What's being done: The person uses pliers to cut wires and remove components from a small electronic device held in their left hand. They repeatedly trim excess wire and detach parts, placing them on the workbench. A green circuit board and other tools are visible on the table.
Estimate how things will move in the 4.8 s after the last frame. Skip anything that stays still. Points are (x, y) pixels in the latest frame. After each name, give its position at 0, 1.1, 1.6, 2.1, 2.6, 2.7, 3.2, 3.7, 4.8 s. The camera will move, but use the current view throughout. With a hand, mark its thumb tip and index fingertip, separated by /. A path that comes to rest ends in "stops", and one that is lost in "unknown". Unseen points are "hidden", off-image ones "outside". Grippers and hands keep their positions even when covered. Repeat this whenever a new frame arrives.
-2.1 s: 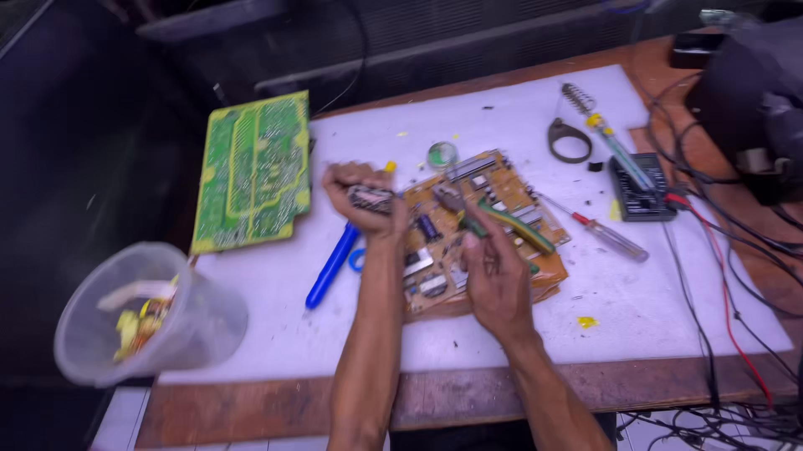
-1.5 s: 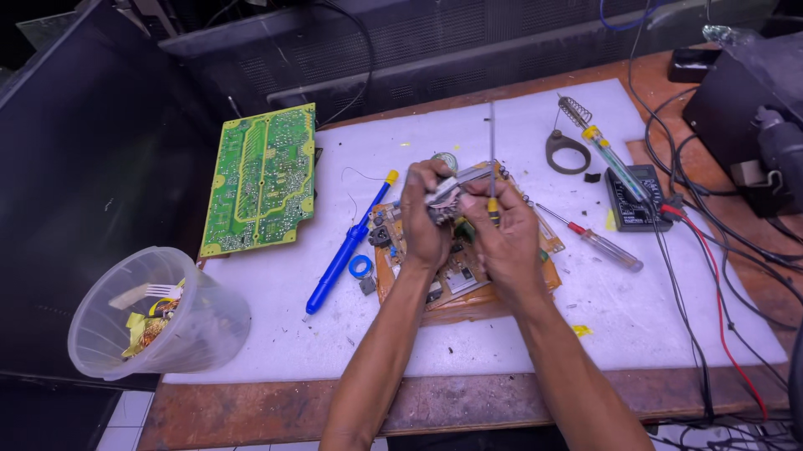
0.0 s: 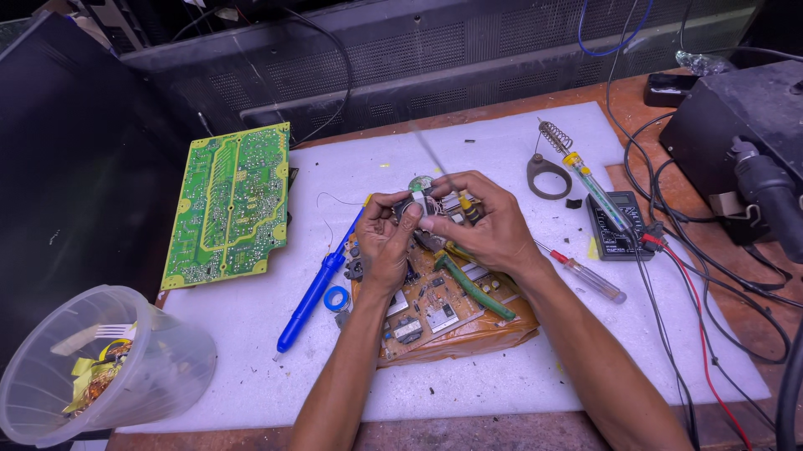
small black transformer with pins and wires: (419, 208) (413, 199) (412, 201) (398, 200) (385, 199) (383, 199) (383, 198) (378, 199) (366, 200)
long screwdriver with black and yellow handle: (454, 185) (454, 185) (457, 187) (451, 191) (457, 212) (453, 215) (455, 215) (452, 213) (414, 222)
left hand: (412, 204)/(403, 194) (393, 203)/(381, 192) (410, 208)/(401, 185) (383, 202)/(381, 186) (373, 201)/(367, 188) (376, 201)/(368, 188) (383, 201)/(374, 187) (376, 201)/(367, 185) (367, 205)/(351, 188)
right hand: (422, 222)/(433, 193) (421, 208)/(432, 192) (429, 213)/(433, 205) (430, 220)/(432, 208) (467, 217)/(456, 216) (467, 221)/(457, 220) (462, 223)/(450, 214) (457, 220)/(446, 209) (416, 227)/(407, 245)

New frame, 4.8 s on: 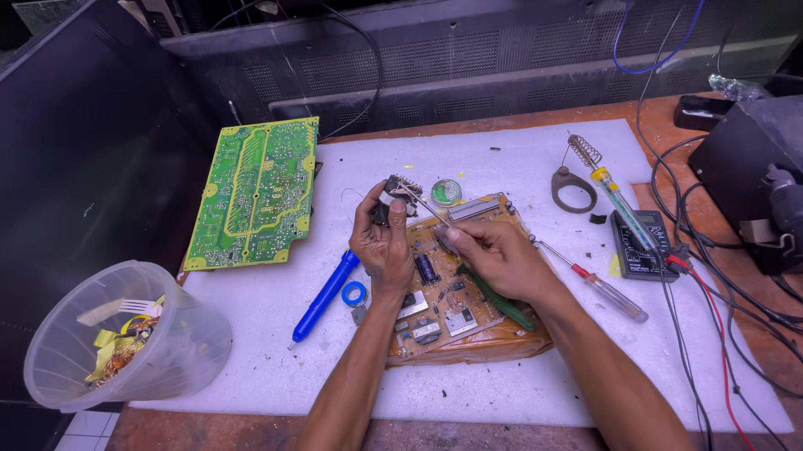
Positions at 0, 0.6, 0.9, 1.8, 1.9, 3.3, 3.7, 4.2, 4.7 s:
small black transformer with pins and wires: (398, 198) (409, 199) (406, 205) (419, 201) (418, 202) (451, 212) (460, 220) (461, 220) (456, 211)
long screwdriver with black and yellow handle: (445, 223) (443, 223) (441, 224) (451, 218) (449, 215) (489, 204) (491, 221) (508, 216) (517, 192)
left hand: (398, 202)/(384, 185) (397, 202)/(401, 188) (386, 203)/(406, 207) (403, 199)/(418, 201) (399, 196)/(418, 202) (436, 222)/(447, 208) (447, 229)/(450, 208) (444, 237)/(448, 215) (441, 218)/(450, 206)
right hand: (448, 228)/(436, 245) (445, 222)/(444, 258) (444, 224)/(444, 250) (460, 223)/(455, 256) (451, 218)/(454, 242) (465, 217)/(462, 203) (476, 222)/(473, 217) (476, 220)/(481, 214) (478, 209)/(479, 186)

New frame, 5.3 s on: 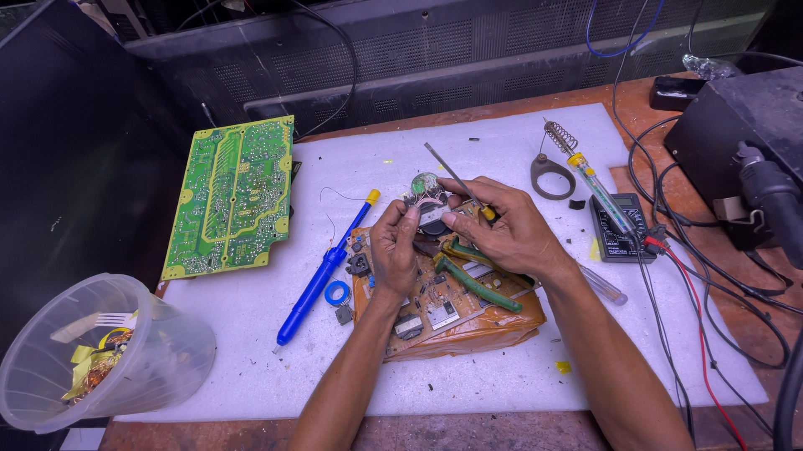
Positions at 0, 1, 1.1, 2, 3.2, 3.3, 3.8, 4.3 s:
small black transformer with pins and wires: (430, 212) (440, 210) (440, 211) (437, 216) (393, 277) (394, 276) (403, 270) (405, 269)
pliers with green and yellow handles: (460, 262) (460, 262) (460, 262) (460, 262) (452, 267) (461, 262) (468, 282) (457, 288)
long screwdriver with black and yellow handle: (470, 192) (478, 189) (478, 190) (486, 186) hidden hidden hidden hidden
left hand: (410, 208)/(412, 222) (416, 202)/(420, 196) (412, 203)/(422, 198) (438, 229)/(429, 207) (386, 281)/(391, 251) (388, 281)/(390, 250) (390, 283)/(392, 246) (410, 290)/(403, 249)
right hand: (445, 214)/(440, 178) (455, 206)/(446, 183) (453, 205)/(442, 184) (453, 216)/(446, 189) (464, 288)/(453, 257) (481, 292)/(469, 255) (484, 316)/(477, 278) (474, 312)/(466, 276)

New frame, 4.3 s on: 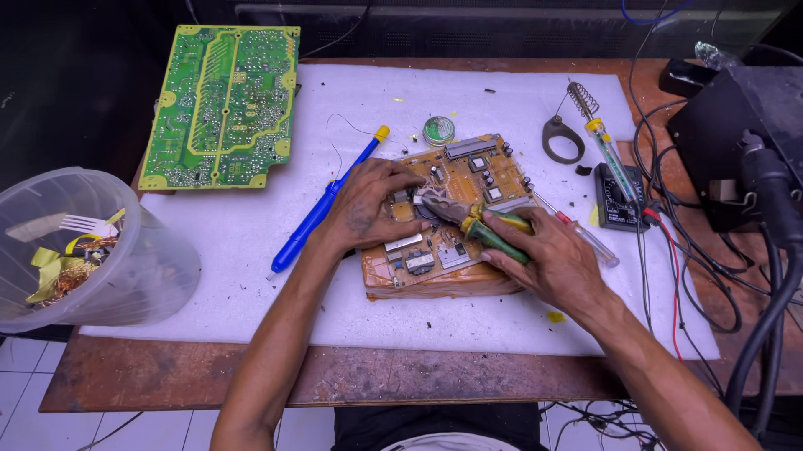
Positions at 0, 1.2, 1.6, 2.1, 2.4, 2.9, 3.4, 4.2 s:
small black transformer with pins and wires: (423, 204) (505, 209) (503, 212) (501, 210) (501, 212) (501, 209) (491, 217) (502, 206)
pliers with green and yellow handles: (482, 225) (561, 235) (573, 234) (567, 232) (550, 240) (548, 238) (562, 243) (561, 216)
left hand: (427, 225)/(423, 184) (497, 228)/(498, 187) (494, 233)/(495, 193) (492, 231)/(493, 191) (489, 232)/(493, 192) (494, 228)/(494, 188) (487, 229)/(494, 187) (497, 233)/(494, 188)
right hand: (489, 253)/(486, 217) (566, 260)/(572, 225) (580, 265)/(585, 229) (576, 265)/(577, 230) (555, 276)/(557, 245) (573, 289)/(560, 239) (601, 274)/(593, 242) (571, 256)/(580, 204)

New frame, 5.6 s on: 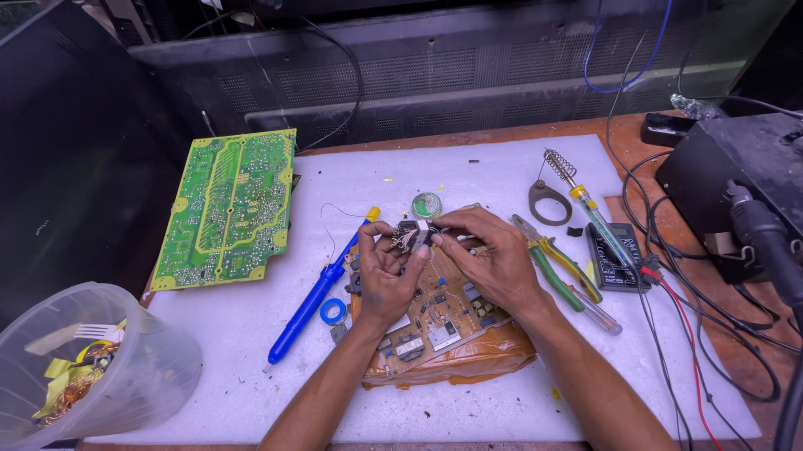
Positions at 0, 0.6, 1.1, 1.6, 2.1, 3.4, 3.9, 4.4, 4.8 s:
small black transformer with pins and wires: (415, 236) (416, 256) (421, 248) (405, 244) (412, 245) (413, 269) (418, 264) (423, 271) (410, 271)
pliers with green and yellow handles: (550, 256) (550, 256) (550, 256) (550, 256) (550, 256) (556, 317) (517, 324) (514, 312) (495, 312)
left hand: (424, 251)/(393, 234) (431, 252)/(403, 261) (423, 255)/(403, 271) (384, 242)/(404, 240) (402, 234)/(402, 236) (398, 268)/(405, 257) (410, 268)/(409, 247) (416, 273)/(413, 254) (368, 242)/(403, 257)
right hand: (434, 238)/(432, 220) (432, 260)/(427, 226) (431, 262)/(426, 231) (433, 275)/(432, 248) (558, 295)/(561, 294) (513, 367)/(551, 357) (518, 348)/(515, 339) (525, 340)/(517, 322) (500, 336)/(521, 306)

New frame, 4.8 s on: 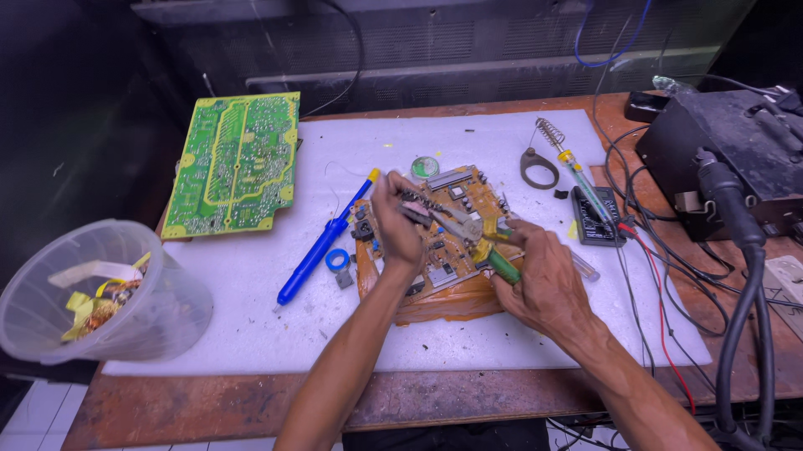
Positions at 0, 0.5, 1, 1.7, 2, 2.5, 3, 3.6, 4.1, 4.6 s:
small black transformer with pins and wires: (417, 208) (413, 196) (414, 192) (400, 189) (398, 194) (410, 193) (426, 198) (420, 208) (425, 216) hidden
pliers with green and yellow handles: (491, 246) (482, 234) (470, 239) (460, 273) (494, 266) (515, 250) (504, 242) (498, 236) (499, 229) (492, 229)
left hand: (380, 179)/(410, 196) (392, 143)/(412, 186) (384, 150)/(409, 182) (351, 149)/(396, 176) (353, 144)/(398, 178) (379, 140)/(414, 177) (393, 152)/(435, 176) (407, 227)/(427, 175) (441, 283)/(425, 209) (464, 241)/(425, 205)
right hand: (494, 271)/(514, 242) (494, 263)/(492, 216) (482, 284)/(467, 245) (475, 325)/(432, 289) (504, 307)/(506, 256) (537, 273)/(539, 258) (514, 264)/(508, 254) (514, 266)/(499, 242) (521, 256)/(509, 235) (518, 265)/(512, 241)

